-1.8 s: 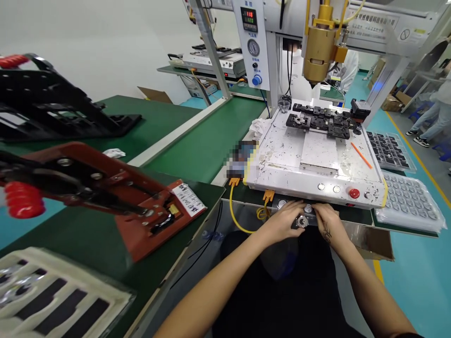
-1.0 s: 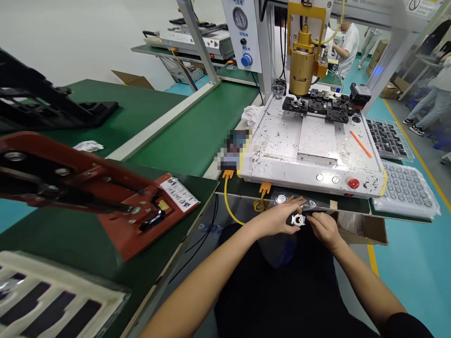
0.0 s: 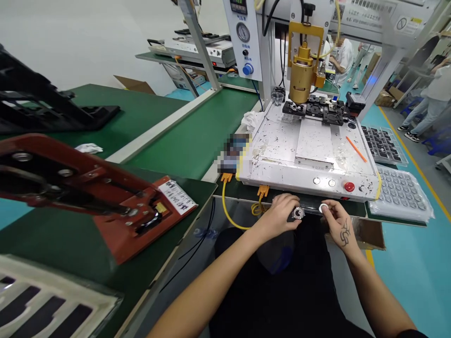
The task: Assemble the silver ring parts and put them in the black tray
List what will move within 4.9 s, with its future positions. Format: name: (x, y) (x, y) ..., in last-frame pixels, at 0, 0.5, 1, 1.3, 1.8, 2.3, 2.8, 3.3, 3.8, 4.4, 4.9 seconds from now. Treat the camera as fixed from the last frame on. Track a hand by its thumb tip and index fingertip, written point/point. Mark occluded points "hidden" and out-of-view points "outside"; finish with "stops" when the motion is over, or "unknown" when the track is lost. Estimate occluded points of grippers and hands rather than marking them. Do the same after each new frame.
silver ring case: (298, 213) (287, 221) (281, 228) (280, 232) (280, 234) (282, 235) (283, 232) (276, 221) (268, 229) (254, 236) (221, 208)
round silver back cover: (323, 207) (308, 213) (304, 223) (297, 228) (282, 235) (284, 235) (284, 231) (277, 220) (269, 227) (257, 234) (228, 204)
clear plastic film strip: (307, 206) (289, 206) (289, 206) (289, 206) hidden hidden hidden hidden hidden hidden hidden
left hand: (298, 221)/(300, 211) (294, 232)/(288, 213) (279, 230)/(284, 216) (276, 233)/(283, 217) (277, 236)/(285, 219) (280, 236)/(288, 220) (281, 240)/(286, 221) (272, 230)/(271, 218) (269, 236)/(266, 229) (258, 237)/(255, 237) (53, 192)/(0, 238)
right hand: (324, 207)/(321, 205) (308, 212)/(310, 212) (305, 217)/(309, 226) (298, 222)/(304, 231) (285, 229)/(291, 235) (287, 229)/(292, 236) (287, 231)/(294, 234) (277, 222)/(280, 223) (269, 231)/(270, 228) (262, 246)/(248, 228) (220, 220)/(215, 200)

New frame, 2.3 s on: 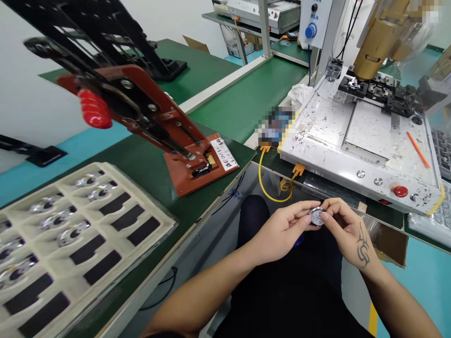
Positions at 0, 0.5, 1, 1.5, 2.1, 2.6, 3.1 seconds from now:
silver ring case: (316, 217) (316, 215) (313, 201) (305, 206) (293, 209) (271, 172) (234, 159)
round silver back cover: (317, 217) (316, 214) (313, 201) (305, 206) (294, 208) (275, 170) (238, 157)
red toggle press handle: (94, 109) (94, 109) (94, 109) (94, 109) (94, 109) (112, 124) (22, 1)
left hand: (318, 218)/(324, 204) (314, 221)/(320, 205) (310, 209)/(308, 197) (308, 214)/(303, 206) (298, 211)/(292, 210) (158, 111)/(120, 143) (71, 97)/(82, 109)
right hand: (323, 213)/(325, 221) (320, 215)/(326, 220) (316, 203)/(315, 204) (307, 209)/(306, 206) (296, 220)/(289, 199) (269, 184)/(268, 163) (230, 169)/(229, 154)

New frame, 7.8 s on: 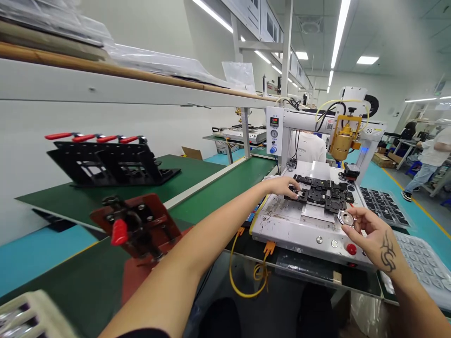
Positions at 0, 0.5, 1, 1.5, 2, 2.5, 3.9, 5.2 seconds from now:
silver ring case: (294, 190) (294, 176) (269, 191) (273, 216) (309, 278) (306, 284) (299, 290) (292, 283)
silver ring case: (346, 219) (309, 194) (298, 193) (304, 176) stops
clear plastic film strip: hidden hidden hidden hidden (324, 273) (307, 264) (319, 282) (312, 267)
orange stick: (356, 212) (356, 212) (356, 212) (356, 212) (356, 212) (356, 212) (356, 208) (356, 202)
left hand: (297, 199)/(300, 192) (297, 185)/(298, 175) (276, 201)/(275, 186) (277, 228)/(275, 210) (310, 298)/(313, 280) (305, 302)/(309, 282) (299, 308)/(301, 290) (293, 300)/(299, 282)
right hand: (341, 224)/(344, 212) (306, 198)/(311, 193) (296, 194)/(299, 195) (319, 192)/(318, 189) (370, 254)/(375, 257) (318, 270)/(308, 265) (364, 221)/(363, 219) (303, 272)/(301, 266)

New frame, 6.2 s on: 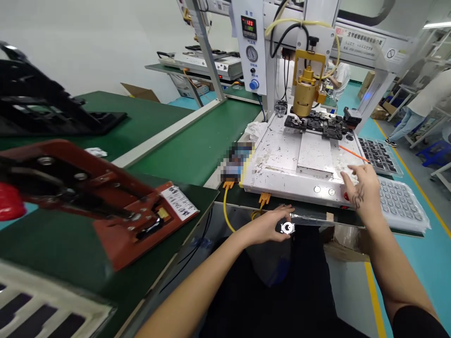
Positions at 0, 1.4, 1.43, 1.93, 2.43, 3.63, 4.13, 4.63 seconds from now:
silver ring case: (288, 227) (285, 233) (289, 236) (283, 260) (281, 244) (272, 242) (272, 246) (274, 248)
round silver back cover: hidden hidden hidden hidden hidden (298, 236) (290, 242) (275, 249)
clear plastic film strip: (307, 218) (314, 219) (316, 223) (331, 230) (344, 236) hidden hidden hidden
left hand: (287, 239)/(289, 227) (287, 246)/(288, 235) (289, 248)/(290, 237) (280, 272)/(282, 258) (284, 253)/(282, 239) (267, 242)/(275, 228) (267, 248)/(276, 230) (270, 250)/(279, 230)
right hand: (338, 178)/(338, 172) (331, 239)/(331, 240) (331, 239)/(332, 241) (366, 225)/(370, 221) (339, 225)/(340, 223) (299, 230)/(304, 237) (292, 237)/(298, 246) (279, 243)/(286, 250)

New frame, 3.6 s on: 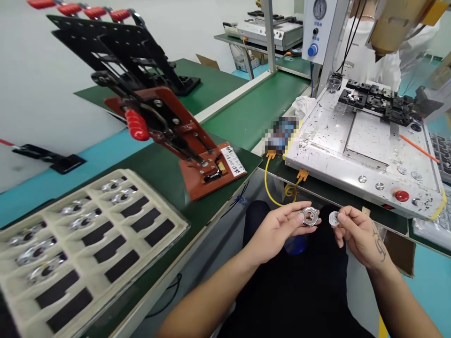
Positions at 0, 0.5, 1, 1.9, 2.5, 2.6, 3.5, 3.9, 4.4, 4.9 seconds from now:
silver ring case: (310, 216) (308, 220) (310, 222) (309, 220) (306, 212) (306, 215) (275, 215) (235, 192) (205, 173) (196, 166)
round silver back cover: (334, 219) (324, 222) (311, 223) (310, 219) (306, 212) (306, 215) (275, 215) (238, 190) (208, 172) (198, 165)
red toggle press handle: (137, 125) (137, 125) (137, 125) (137, 125) (137, 125) (137, 125) (137, 125) (141, 139) (95, 41) (95, 41)
left hand: (307, 215)/(313, 204) (306, 220)/(314, 206) (309, 222)/(317, 208) (309, 226)/(315, 208) (307, 217)/(307, 214) (307, 219)/(307, 214) (284, 213)/(284, 210) (182, 126)/(158, 157) (110, 104)/(118, 112) (212, 176)/(211, 173)
right hand: (338, 214)/(339, 222) (328, 218)/(332, 228) (317, 220)/(321, 228) (313, 219)/(319, 219) (310, 213)/(308, 210) (309, 215)/(309, 212) (292, 218)/(279, 204) (268, 189)/(265, 168) (234, 174)/(235, 162) (219, 170)/(223, 160)

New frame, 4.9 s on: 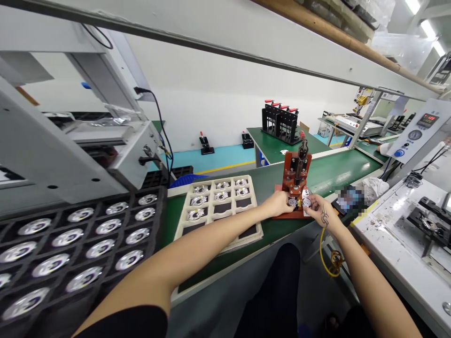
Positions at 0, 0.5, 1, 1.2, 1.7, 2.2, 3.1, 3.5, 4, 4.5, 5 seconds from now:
silver ring case: (292, 202) (262, 198) (267, 209) (261, 209) (289, 229) (301, 239) (314, 245) (320, 245) (325, 243) (332, 244) (334, 246)
silver ring case: (306, 202) (290, 202) (291, 205) (291, 205) hidden hidden hidden hidden hidden hidden hidden
round silver back cover: (292, 202) (262, 198) (267, 209) (261, 209) (289, 229) (301, 239) (314, 245) (320, 245) (325, 243) (332, 244) (334, 246)
round silver back cover: (306, 202) (290, 202) (291, 204) hidden hidden hidden hidden hidden hidden hidden hidden
red toggle press handle: (302, 136) (302, 136) (308, 129) (304, 172) stops
left hand: (295, 209)/(294, 206) (263, 205)/(264, 199) (266, 218)/(273, 206) (261, 219)/(267, 205) (285, 240)/(293, 221) (299, 248)/(306, 233) (322, 268)/(315, 236) (323, 247)/(318, 240) (327, 246)/(314, 244) (336, 254)/(319, 250) (330, 257)/(320, 254)
right hand: (302, 207)/(305, 200) (293, 208)/(295, 203) (320, 117)/(297, 125) (315, 169)/(298, 172) (314, 204)/(307, 194) (311, 236)/(303, 233) (321, 252)/(314, 236) (323, 250)/(317, 236) (333, 251)/(329, 240) (343, 245)/(336, 239) (346, 248)/(339, 243)

